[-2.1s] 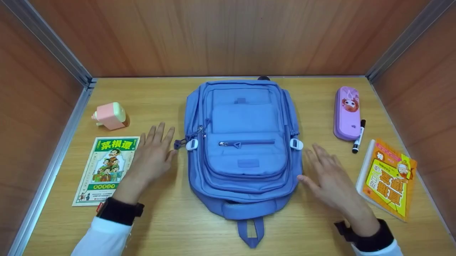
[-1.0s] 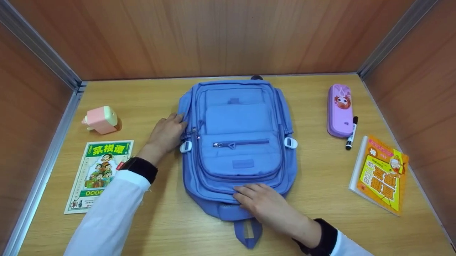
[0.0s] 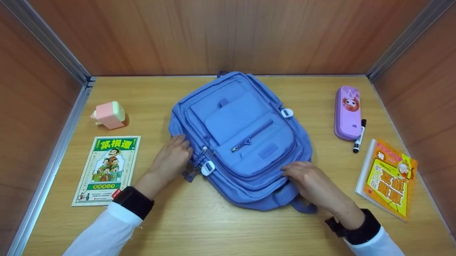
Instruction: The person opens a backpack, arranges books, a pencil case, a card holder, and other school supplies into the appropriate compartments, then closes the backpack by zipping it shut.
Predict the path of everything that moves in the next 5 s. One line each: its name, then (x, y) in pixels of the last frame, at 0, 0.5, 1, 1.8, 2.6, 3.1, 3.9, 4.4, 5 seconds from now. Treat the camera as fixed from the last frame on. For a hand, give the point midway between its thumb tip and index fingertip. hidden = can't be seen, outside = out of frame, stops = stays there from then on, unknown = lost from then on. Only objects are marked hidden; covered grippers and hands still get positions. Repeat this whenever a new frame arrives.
blue backpack: (241, 139) (238, 136) (238, 136) (231, 130) stops
left hand: (184, 155) (192, 168) (191, 175) (199, 180) (201, 176) (201, 177) (200, 177) (199, 176) (191, 173)
right hand: (285, 178) (292, 163) (270, 189) (275, 166) (239, 191) (231, 194) (246, 185) (261, 185) (285, 179)

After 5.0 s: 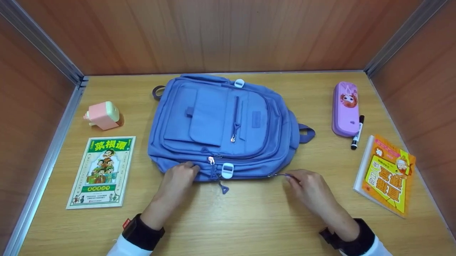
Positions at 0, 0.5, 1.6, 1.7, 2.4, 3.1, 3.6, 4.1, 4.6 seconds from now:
blue backpack: (224, 127) (221, 126) (221, 126) (220, 127) (219, 130) (217, 133) (219, 133) (224, 133) (227, 130)
left hand: (187, 173) (182, 171) (236, 177) (246, 183) (236, 185) (218, 187) (205, 184) (192, 178) (186, 171)
right hand: (282, 177) (294, 168) (277, 188) (275, 191) (277, 193) (290, 182) (292, 179) (294, 177) (289, 182)

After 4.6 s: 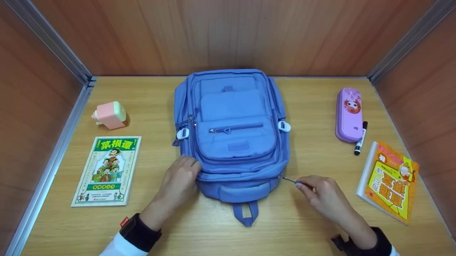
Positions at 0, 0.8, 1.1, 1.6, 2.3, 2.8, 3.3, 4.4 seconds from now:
left hand: (191, 172) (229, 181) (227, 181) (228, 181) (228, 181) (226, 180) (232, 158) (230, 130)
right hand: (293, 185) (295, 182) (300, 169) (299, 145) (292, 125) (305, 137) (363, 157) (398, 200)

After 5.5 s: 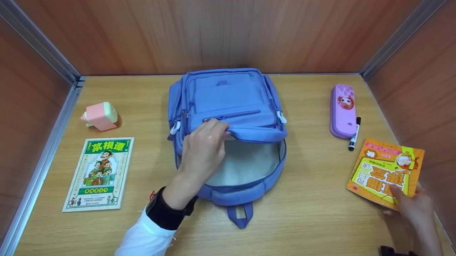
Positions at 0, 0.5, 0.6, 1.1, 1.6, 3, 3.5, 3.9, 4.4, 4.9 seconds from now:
orange book: (385, 174) (399, 155) (392, 150) (301, 175) (261, 201) hidden hidden hidden hidden hidden
left hand: (226, 130) (227, 130) (226, 129) (226, 129) (227, 128) (227, 139) (230, 146) (232, 162) (194, 153) (115, 156)
right hand: (399, 183) (412, 172) (405, 167) (324, 173) (280, 185) (244, 145) (249, 178) (254, 160) (256, 154) (254, 149)

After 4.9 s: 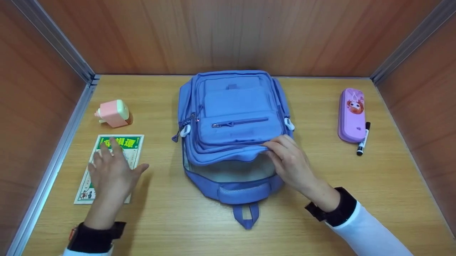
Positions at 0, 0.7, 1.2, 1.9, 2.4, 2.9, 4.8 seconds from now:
green and white book: (110, 169) (111, 168) (112, 167) (111, 157) (153, 146) (212, 179) hidden
right hand: (261, 149) (261, 146) (261, 144) (260, 144) (261, 143) (261, 138) (261, 147)

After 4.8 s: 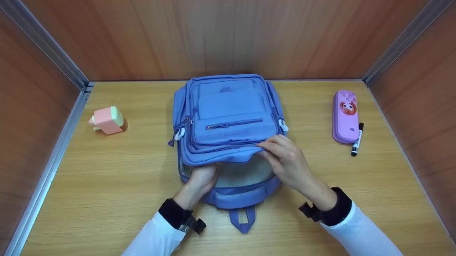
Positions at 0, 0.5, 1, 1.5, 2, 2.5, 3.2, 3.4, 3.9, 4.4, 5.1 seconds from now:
left hand: (218, 156) (220, 163) (219, 188) (176, 141) (174, 130) (175, 133) (174, 147) (174, 149) (181, 159) (191, 168) (199, 173)
right hand: (255, 151) (254, 152) (254, 162) (254, 173) (261, 179) (271, 173) (259, 183) (249, 191) (254, 188) (270, 175) (282, 153)

